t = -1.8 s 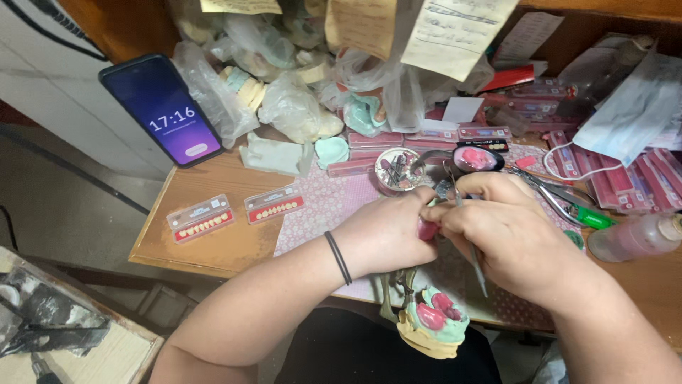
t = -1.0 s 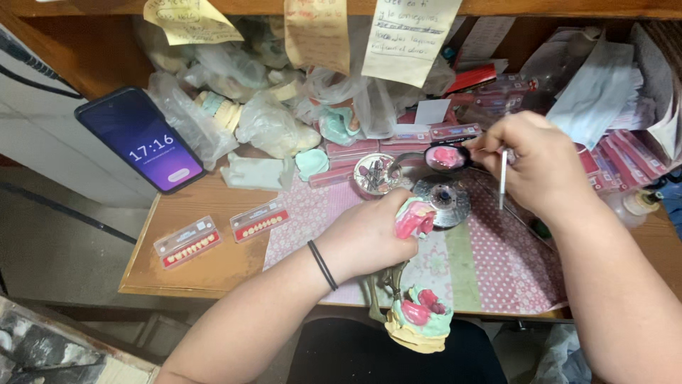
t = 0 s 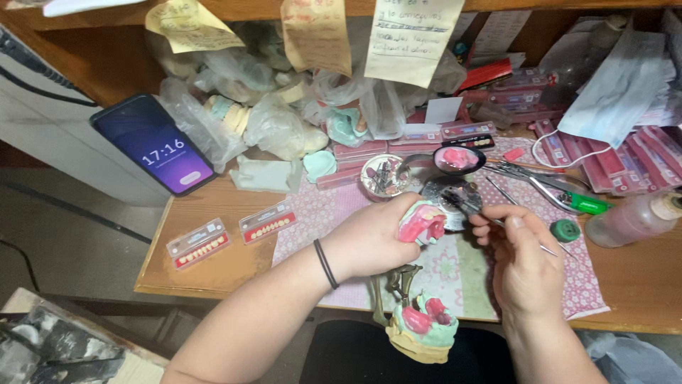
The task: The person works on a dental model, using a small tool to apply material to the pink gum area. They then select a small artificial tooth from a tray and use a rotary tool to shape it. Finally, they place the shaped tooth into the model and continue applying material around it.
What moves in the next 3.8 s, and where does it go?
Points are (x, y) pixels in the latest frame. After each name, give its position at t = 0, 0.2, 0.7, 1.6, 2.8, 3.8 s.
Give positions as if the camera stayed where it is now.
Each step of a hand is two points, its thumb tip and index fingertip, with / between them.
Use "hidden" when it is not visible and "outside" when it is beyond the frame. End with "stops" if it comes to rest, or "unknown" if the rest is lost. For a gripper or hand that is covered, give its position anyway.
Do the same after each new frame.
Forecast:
metal wax carving tool: (501, 225) (508, 227) (512, 228) (514, 228) (478, 257) (489, 266)
right hand: (510, 218)/(490, 212) (513, 222)/(494, 216) (511, 225)/(497, 217) (513, 226)/(499, 217) (494, 268)/(473, 256) (501, 279)/(483, 261)

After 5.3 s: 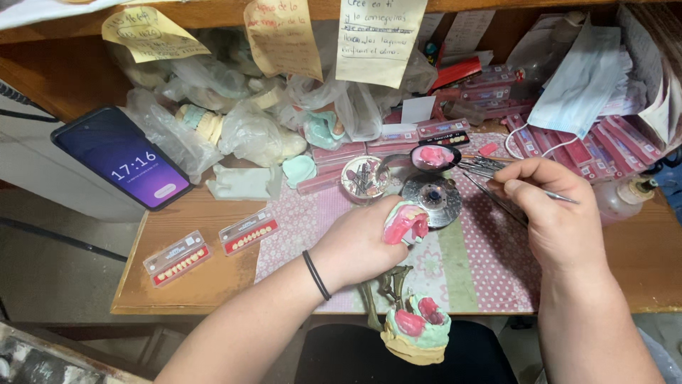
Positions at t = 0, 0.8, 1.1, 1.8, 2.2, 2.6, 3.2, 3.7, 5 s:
dental model on hinged articulator: (411, 286) (393, 236) (386, 242) (389, 256) (392, 265) (391, 266) (386, 264) (386, 262) (385, 247)
metal wax carving tool: (522, 185) (492, 224) (499, 226) (495, 222) stops
left hand: (402, 247)/(403, 229) (387, 215)/(404, 173) (387, 224)/(401, 181) (376, 234)/(397, 204) (359, 239)/(403, 218) (388, 240)/(406, 219) (388, 247)/(395, 217) (388, 250)/(393, 219) (202, 257)/(214, 246)
right hand: (509, 186)/(501, 178) (502, 233)/(492, 222) (508, 227)/(502, 228) (504, 225)/(507, 244) (502, 240)/(584, 209) (393, 334)/(415, 251) (387, 318)/(408, 259) (389, 308)/(407, 260) (317, 373)/(306, 353)

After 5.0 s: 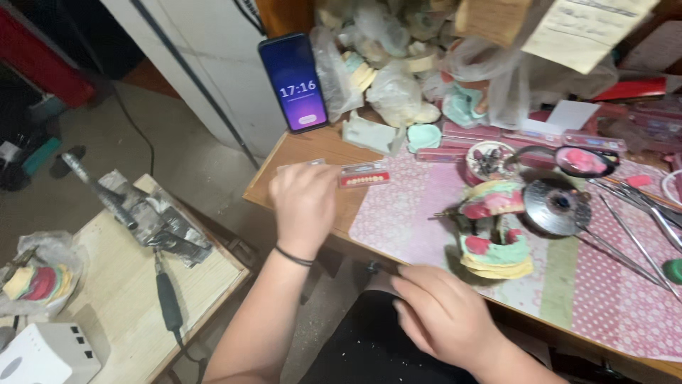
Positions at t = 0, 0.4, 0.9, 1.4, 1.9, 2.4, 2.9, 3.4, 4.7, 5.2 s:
small artificial tooth: hidden hidden hidden hidden (371, 185) (374, 183) (343, 269) outside hidden outside
corded rotary handpiece: (167, 299) (167, 299) (167, 299) (167, 299) (167, 299) (167, 299) (167, 299) (167, 299) (212, 315) (219, 330)
left hand: (330, 177)/(340, 173) (352, 179)/(359, 172) (367, 178)/(361, 185) (361, 179)/(368, 181) (367, 194)/(365, 184) (375, 190)/(369, 180) (350, 274)/(341, 268) outside (109, 354)/(100, 358) outside
right hand: (400, 304)/(397, 282) (341, 242)/(374, 213) (345, 245)/(374, 213) (344, 243)/(374, 213) (346, 243)/(373, 215) (346, 245)/(374, 214) (349, 269)/(341, 270) outside (131, 328)/(145, 351) outside/(160, 382)

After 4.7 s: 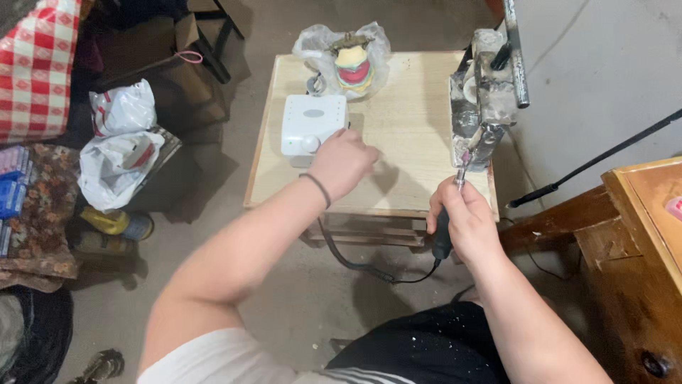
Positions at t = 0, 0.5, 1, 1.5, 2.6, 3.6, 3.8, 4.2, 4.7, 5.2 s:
small artificial tooth: hidden (438, 228) (452, 239) (458, 240) stops
corded rotary handpiece: (448, 219) (457, 240) (457, 245) (459, 249) (458, 250) (458, 251) (459, 250) (458, 251) (457, 251) (463, 257)
left hand: (374, 169)/(367, 165) (442, 232)/(439, 220) (454, 243)/(453, 230) (460, 245)/(457, 235) (459, 246)/(460, 235) (459, 247)/(461, 237) (460, 245)/(461, 238) (458, 244)/(460, 234) stops
right hand: (448, 182)/(434, 206) (430, 239)/(454, 250) (444, 241)/(465, 256) (450, 246)/(470, 259) (447, 246)/(463, 258) (450, 244)/(469, 258) (449, 246)/(467, 255) (450, 243)/(467, 255) (454, 242)/(469, 262) (453, 241)/(470, 260)

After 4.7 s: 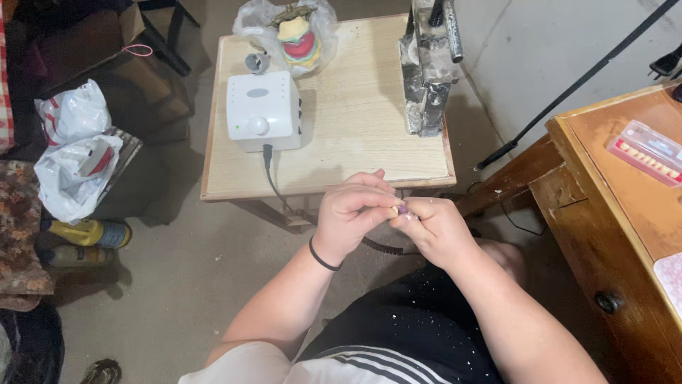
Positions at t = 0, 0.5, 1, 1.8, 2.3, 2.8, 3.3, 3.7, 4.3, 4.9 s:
small artificial tooth: (394, 210) (397, 208) (396, 204) (406, 208) (408, 205) (411, 208) (404, 212) stops
corded rotary handpiece: (418, 220) (424, 225) (435, 216) (439, 221) (441, 221) (440, 222) (436, 222) stops
left hand: (398, 212)/(397, 202) (398, 210)/(397, 200) (396, 212)/(399, 201) (404, 211)/(409, 200) (405, 211)/(409, 197) (407, 212)/(413, 202) (405, 212)/(407, 203) (407, 214)/(409, 206) (406, 213)/(409, 212) (404, 212)/(406, 213)
right hand: (396, 211)/(414, 229) (393, 210)/(414, 227) (403, 210)/(403, 216) (409, 213)/(410, 217) (412, 208)/(409, 216) (412, 208)/(413, 218) (398, 217)/(425, 222) stops

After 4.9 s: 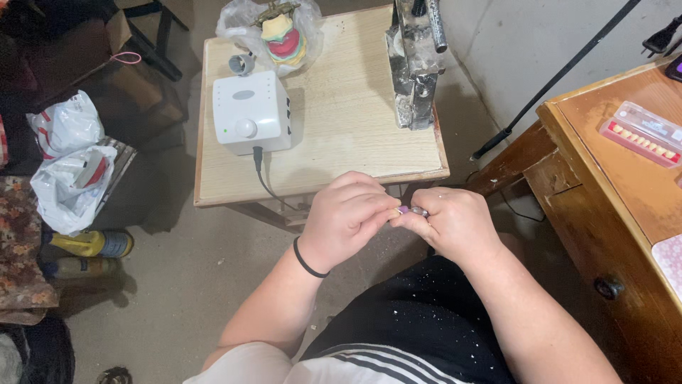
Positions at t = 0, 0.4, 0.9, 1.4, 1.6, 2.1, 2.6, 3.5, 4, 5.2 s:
corded rotary handpiece: (426, 214) (426, 215) (426, 214) (427, 216) (427, 216) (426, 218) (427, 217) (434, 214) (441, 211) (445, 197)
left hand: (395, 209)/(397, 210) (397, 210)/(399, 202) (393, 206)/(398, 199) (394, 212)/(400, 201) (395, 214)/(402, 205) (397, 213)/(402, 206) (397, 214)/(401, 209) (398, 214)/(401, 208) (401, 213)/(399, 204) (288, 144)/(291, 146)
right hand: (394, 214)/(421, 218) (395, 213)/(418, 219) (395, 208)/(417, 219) (391, 217)/(417, 220) (392, 216)/(418, 221) (394, 214)/(418, 222) (391, 217)/(414, 219) (397, 223)/(416, 222) (407, 206)/(426, 217) (413, 202)/(435, 191)

